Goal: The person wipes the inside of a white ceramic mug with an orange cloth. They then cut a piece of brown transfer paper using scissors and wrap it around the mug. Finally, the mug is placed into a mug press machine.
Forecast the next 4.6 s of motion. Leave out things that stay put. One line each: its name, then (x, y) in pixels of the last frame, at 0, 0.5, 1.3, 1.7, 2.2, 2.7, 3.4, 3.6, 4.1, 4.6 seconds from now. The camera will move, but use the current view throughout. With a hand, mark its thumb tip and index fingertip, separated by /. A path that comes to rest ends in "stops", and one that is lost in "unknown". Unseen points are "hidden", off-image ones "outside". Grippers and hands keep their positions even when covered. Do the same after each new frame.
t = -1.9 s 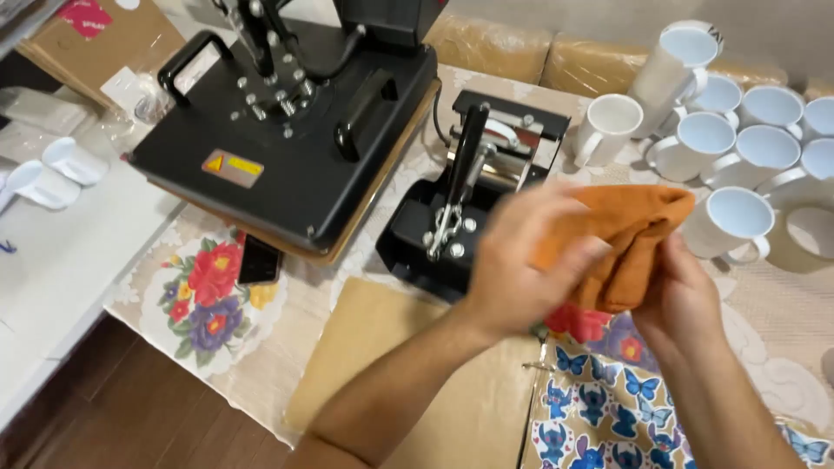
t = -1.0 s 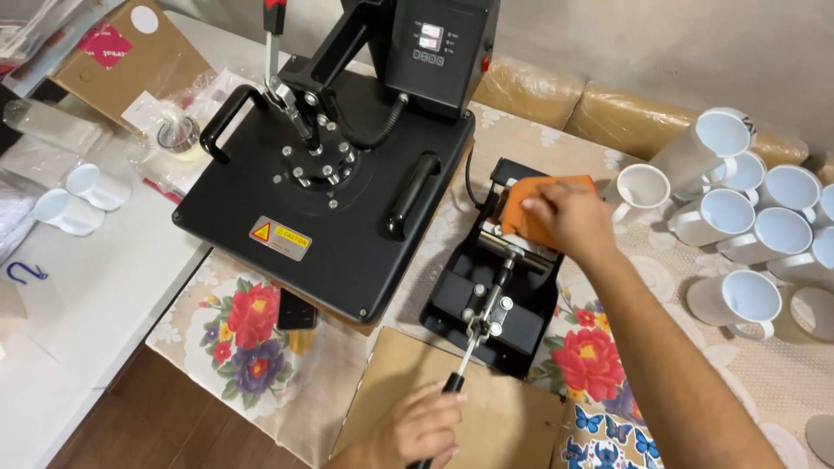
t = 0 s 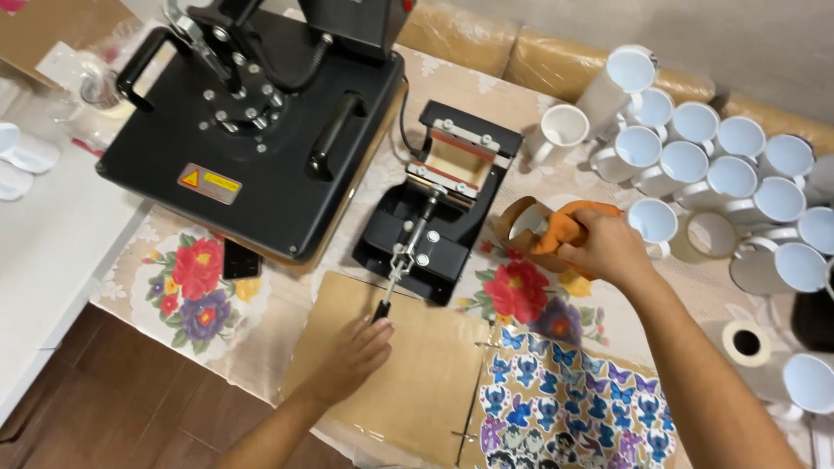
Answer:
orange cloth: (568, 232) (592, 268) (616, 278) (629, 322) (637, 321) (394, 353) (92, 252) (61, 235) (57, 228) (170, 323)
mug press lever with black grip: (382, 313) (374, 319) (373, 329) stops
white ceramic mug: (529, 229) (562, 274) (579, 280) (597, 288) (587, 313) (369, 295) (40, 226) (14, 214) (14, 209) outside
glossy brown sheet: (513, 221) (536, 278) (589, 265) stops
left hand: (381, 350)/(387, 350) (391, 369)/(402, 352) (411, 392)/(426, 372) (441, 388)/(454, 379) (487, 397)/(490, 396) (328, 376)/(346, 334) (66, 269)/(109, 257) (51, 255)/(82, 241) (55, 248)/(69, 240) (106, 328)/(106, 297)
right hand: (567, 250)/(568, 229) (598, 287)/(602, 269) (622, 300)/(622, 272) (636, 316)/(637, 290) (584, 373)/(623, 356) (383, 362)/(407, 337) (40, 260)/(61, 242) (12, 243)/(30, 225) (27, 234)/(37, 218) (133, 316)/(160, 282)

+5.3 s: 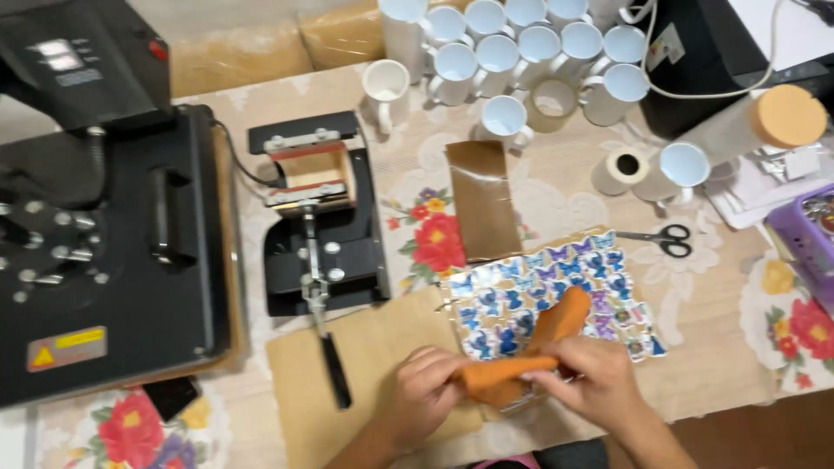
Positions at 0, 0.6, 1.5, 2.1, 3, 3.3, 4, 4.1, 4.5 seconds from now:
orange cloth: (528, 361) (627, 239) (654, 237) stops
glossy brown sheet: (483, 199) (483, 199) (483, 199) (485, 176) (487, 204) stops
black-handled scissors: (659, 238) (659, 238) (659, 238) (659, 238) (659, 238) (659, 238) (659, 238) (659, 238) (716, 275)
left hand: (458, 373)/(470, 362) (491, 325)/(496, 312) (377, 329)/(382, 324) (412, 297)/(418, 297) (452, 316)/(449, 295) (446, 316)/(441, 297) (451, 319)/(451, 300) stops
right hand: (526, 369)/(541, 363) (612, 219)/(633, 210) (387, 180)/(384, 179) (464, 225)/(463, 223) (594, 257)/(595, 243) (609, 266)/(609, 255) (674, 263)/(667, 246) (703, 267)/(708, 251) (723, 290)/(728, 288)

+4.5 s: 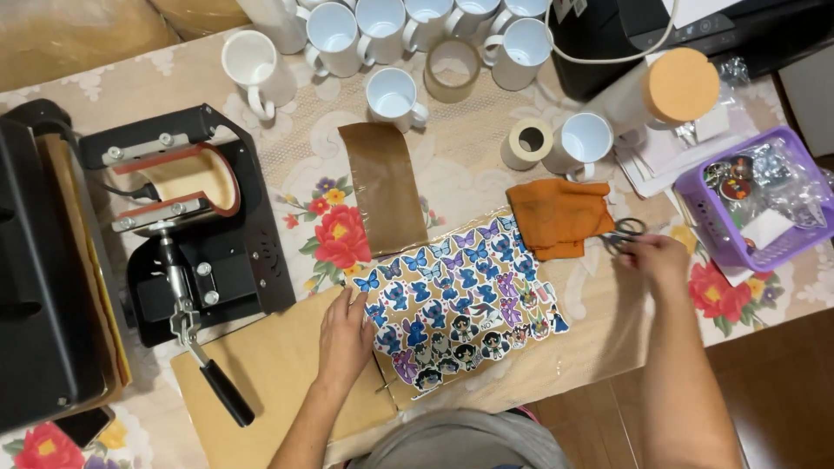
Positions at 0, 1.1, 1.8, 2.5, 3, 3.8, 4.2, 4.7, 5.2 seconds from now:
black-handled scissors: (623, 234) (256, 320) (154, 191) (204, 185) (550, 242) (571, 286) stops
scorched tan paper: (189, 180) (189, 180) (189, 180) (254, 184) (313, 203) stops
left hand: (367, 323)/(365, 296) (300, 303)/(312, 294) (349, 340)/(367, 330) (343, 339)/(362, 329) (389, 336)/(395, 333) (389, 338)/(398, 337) (361, 346)/(373, 343) (372, 345)/(384, 341) (369, 347)/(379, 344)
right hand: (629, 248)/(635, 244) (383, 259)/(359, 271) (251, 200)/(240, 187) (307, 194)/(298, 174) (595, 233)/(578, 246) (457, 245)/(466, 236) (312, 206)/(309, 205) (374, 228)/(377, 223) (423, 161)/(427, 156)

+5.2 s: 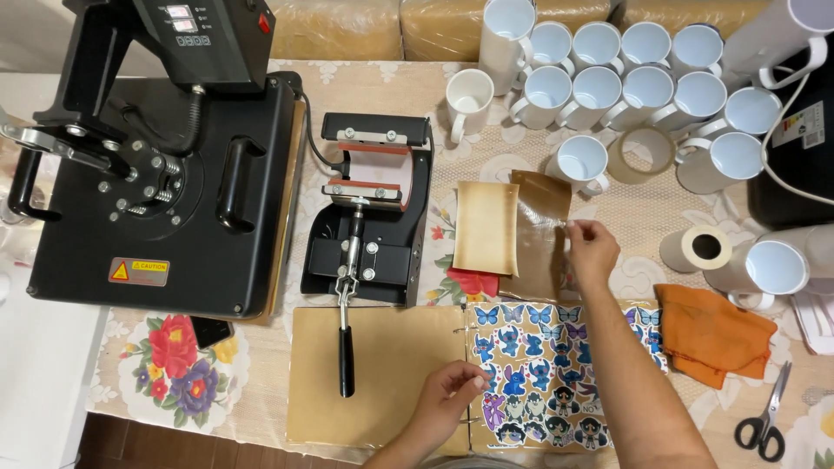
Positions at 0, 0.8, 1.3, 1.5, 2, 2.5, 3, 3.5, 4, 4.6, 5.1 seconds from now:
glossy brown sheet: (541, 234) (537, 237) (532, 220) (523, 256) (481, 231) stops
white mug with taped paper wrap: (577, 163) (577, 163) (577, 163) (577, 163) (577, 163) (579, 167) (541, 266) (551, 351) (522, 392) (484, 373) (487, 382)
left hand: (481, 378)/(490, 380) (483, 374)/(490, 376) (486, 372)/(494, 375) (485, 374)/(495, 376) (477, 373)/(487, 373) (479, 370)/(489, 372) (535, 367)/(487, 285) (548, 407)/(506, 322) (516, 440)/(516, 350) (421, 372)/(512, 290) (423, 351)/(542, 320)
right hand: (574, 225)/(579, 222) (572, 220)/(565, 223) (584, 228)/(590, 236) (575, 222)/(574, 231) (520, 214)/(522, 217) (589, 193)/(603, 187) (588, 300)/(575, 296) (599, 382)/(589, 358) (596, 422)/(585, 398) (540, 422)/(574, 380) (556, 408)/(555, 390)

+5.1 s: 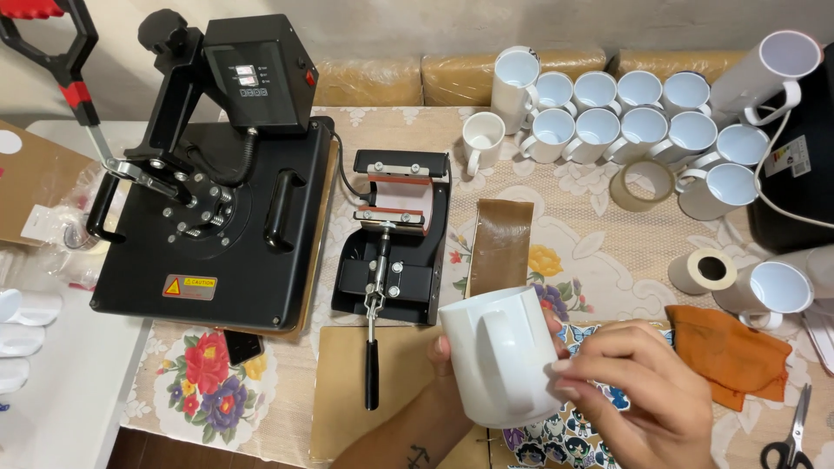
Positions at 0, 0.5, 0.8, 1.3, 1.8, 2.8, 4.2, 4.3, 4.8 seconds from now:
white mug with taped paper wrap: (502, 357) (488, 347) (490, 351) (502, 358) (491, 338) (447, 345) (473, 343) (474, 339) (486, 332)
left hand: (445, 341)/(550, 317) (485, 414)/(485, 283) (497, 393)/(465, 323) (484, 419)/(483, 382) (503, 414)/(485, 297) (517, 435)/(452, 301) (519, 421)/(459, 301) (517, 418)/(456, 300) (516, 412)/(468, 294)
right hand: (562, 381)/(561, 365) (575, 374)/(583, 342) (593, 370)/(593, 345) (586, 361)/(591, 349) (578, 365)/(589, 336) (554, 373)/(558, 358) (568, 365)/(571, 367) (571, 362)/(572, 366) (579, 351)/(585, 355)

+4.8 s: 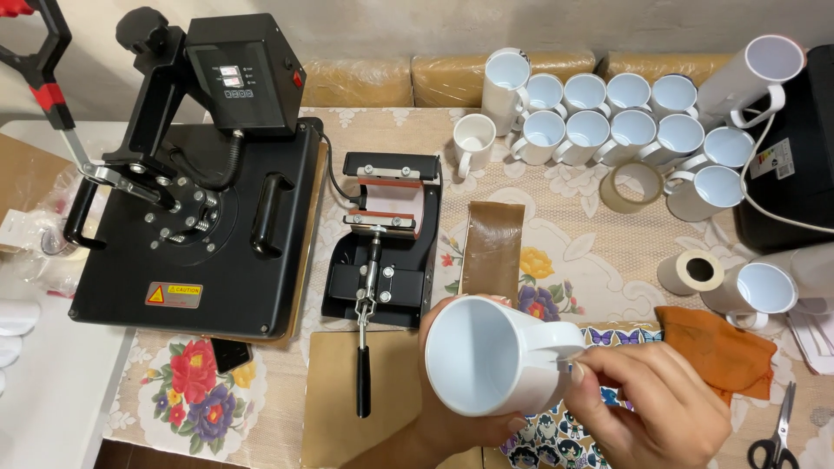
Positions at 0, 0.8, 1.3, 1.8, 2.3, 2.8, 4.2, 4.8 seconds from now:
white mug with taped paper wrap: (493, 356) (497, 321) (501, 305) (506, 303) (508, 301) (510, 300) (581, 394) (545, 373)
left hand: (515, 420)/(463, 299) (516, 352)/(453, 277) (519, 335)/(464, 273) (525, 328)/(473, 272) (528, 327)/(471, 271) (531, 324)/(469, 269) (521, 372)/(571, 310) (539, 371)/(543, 299)
right hand: (576, 357)/(582, 360) (562, 334)/(561, 339) (553, 339)/(554, 335) (551, 339)/(552, 332) (549, 334)/(553, 323) (569, 320)/(566, 313) (701, 359)/(688, 341) (609, 401)/(589, 382)

